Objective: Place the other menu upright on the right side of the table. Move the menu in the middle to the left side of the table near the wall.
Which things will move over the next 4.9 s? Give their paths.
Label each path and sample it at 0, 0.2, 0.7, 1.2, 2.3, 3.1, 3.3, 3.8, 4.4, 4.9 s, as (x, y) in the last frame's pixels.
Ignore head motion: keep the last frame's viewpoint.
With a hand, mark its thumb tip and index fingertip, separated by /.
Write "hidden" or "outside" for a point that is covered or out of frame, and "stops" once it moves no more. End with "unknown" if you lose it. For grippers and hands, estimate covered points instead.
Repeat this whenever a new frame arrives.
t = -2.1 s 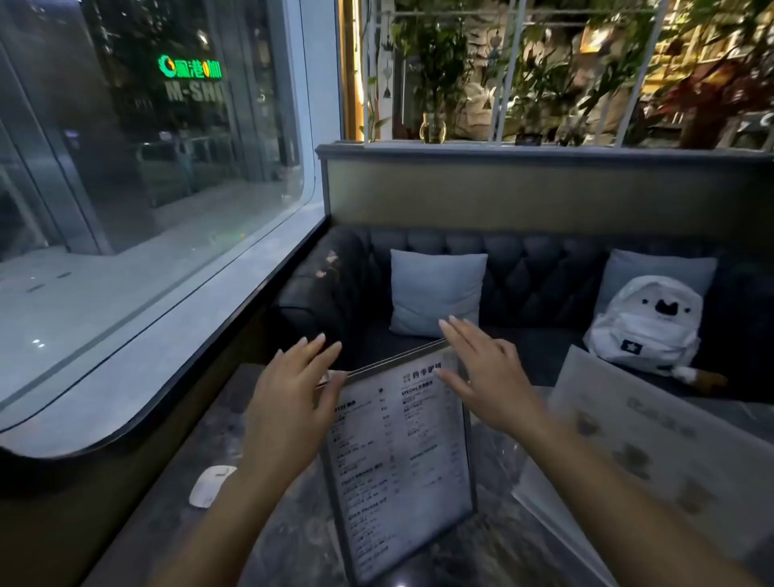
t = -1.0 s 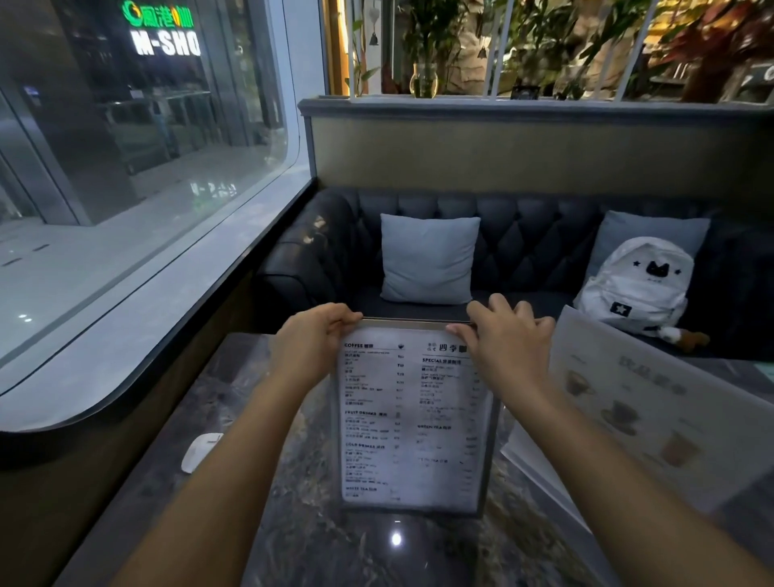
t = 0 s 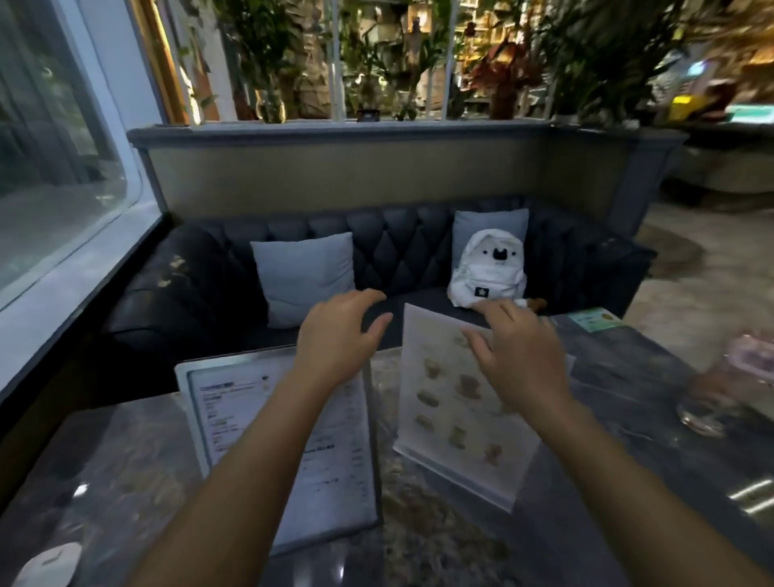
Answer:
gray-framed text coffee menu: (290, 450) (290, 450) (290, 450) (290, 450) (290, 450) (283, 449) (284, 448) (289, 443) (217, 491) outside
left hand: (389, 312)/(381, 292) (436, 321)/(441, 289) (435, 326)/(450, 304) (450, 348)/(458, 320) (238, 338)/(228, 316) (191, 387)/(189, 381) (190, 415)/(202, 410) (206, 448)/(217, 442) (102, 523)/(110, 507) outside
right hand: (470, 330)/(478, 308) (526, 344)/(531, 336) (559, 348)/(549, 348) (545, 318)/(534, 314) (361, 327)/(365, 307) (340, 367)/(357, 350) (347, 399)/(352, 391) (369, 412)/(362, 412) (311, 442)/(304, 442) (129, 545)/(111, 558)

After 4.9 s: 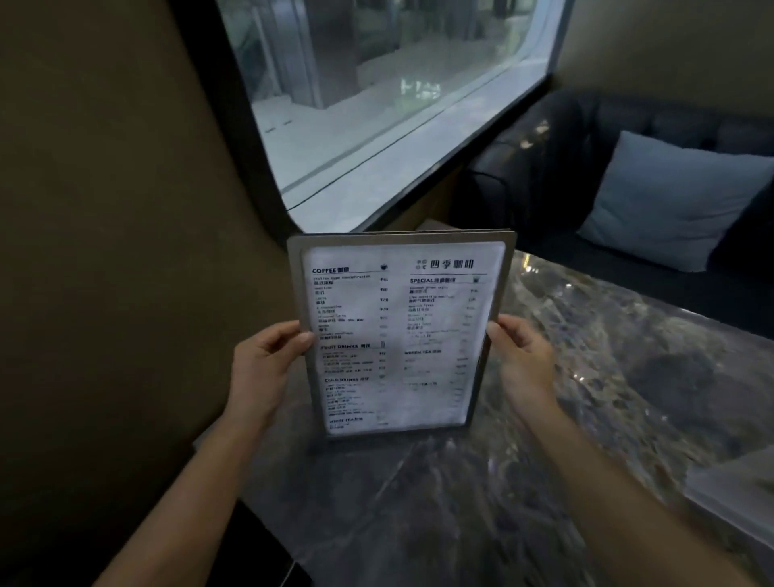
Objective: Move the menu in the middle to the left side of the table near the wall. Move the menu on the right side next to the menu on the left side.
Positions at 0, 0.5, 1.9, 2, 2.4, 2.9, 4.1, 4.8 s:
gray-framed text coffee menu: (398, 336) (281, 380) (265, 383) (259, 377) (224, 353) (208, 346) (182, 339) (182, 339)
left hand: (310, 335)/(317, 325) (195, 421)/(193, 405) (243, 492)/(233, 485) (235, 488)/(226, 477) (211, 456)/(199, 444) (208, 446)/(195, 448) (600, 433)/(584, 402) outside
right hand: (488, 323)/(482, 322) (376, 328)/(369, 323) (366, 377)/(367, 379) (359, 374)/(359, 378) (323, 346)/(329, 352) (313, 335)/(319, 341) (667, 462)/(705, 427) outside

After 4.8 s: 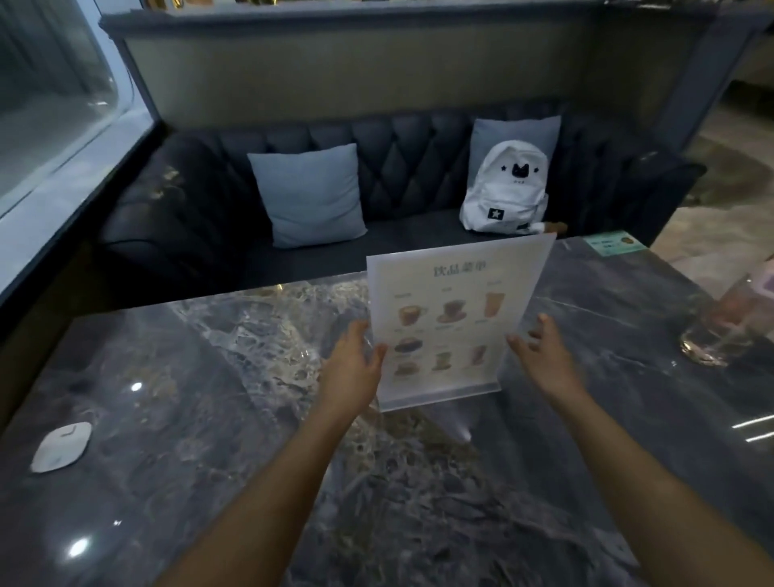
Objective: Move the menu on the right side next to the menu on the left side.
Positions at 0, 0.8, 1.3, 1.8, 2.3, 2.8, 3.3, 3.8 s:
white illustrated drinks menu stand: (450, 324) (342, 300) (67, 351) outside outside outside outside outside
left hand: (385, 340)/(371, 325) (269, 327)/(279, 316) outside outside outside outside outside outside
right hand: (506, 333)/(536, 315) (387, 287)/(402, 278) (156, 311)/(180, 301) outside outside outside outside outside

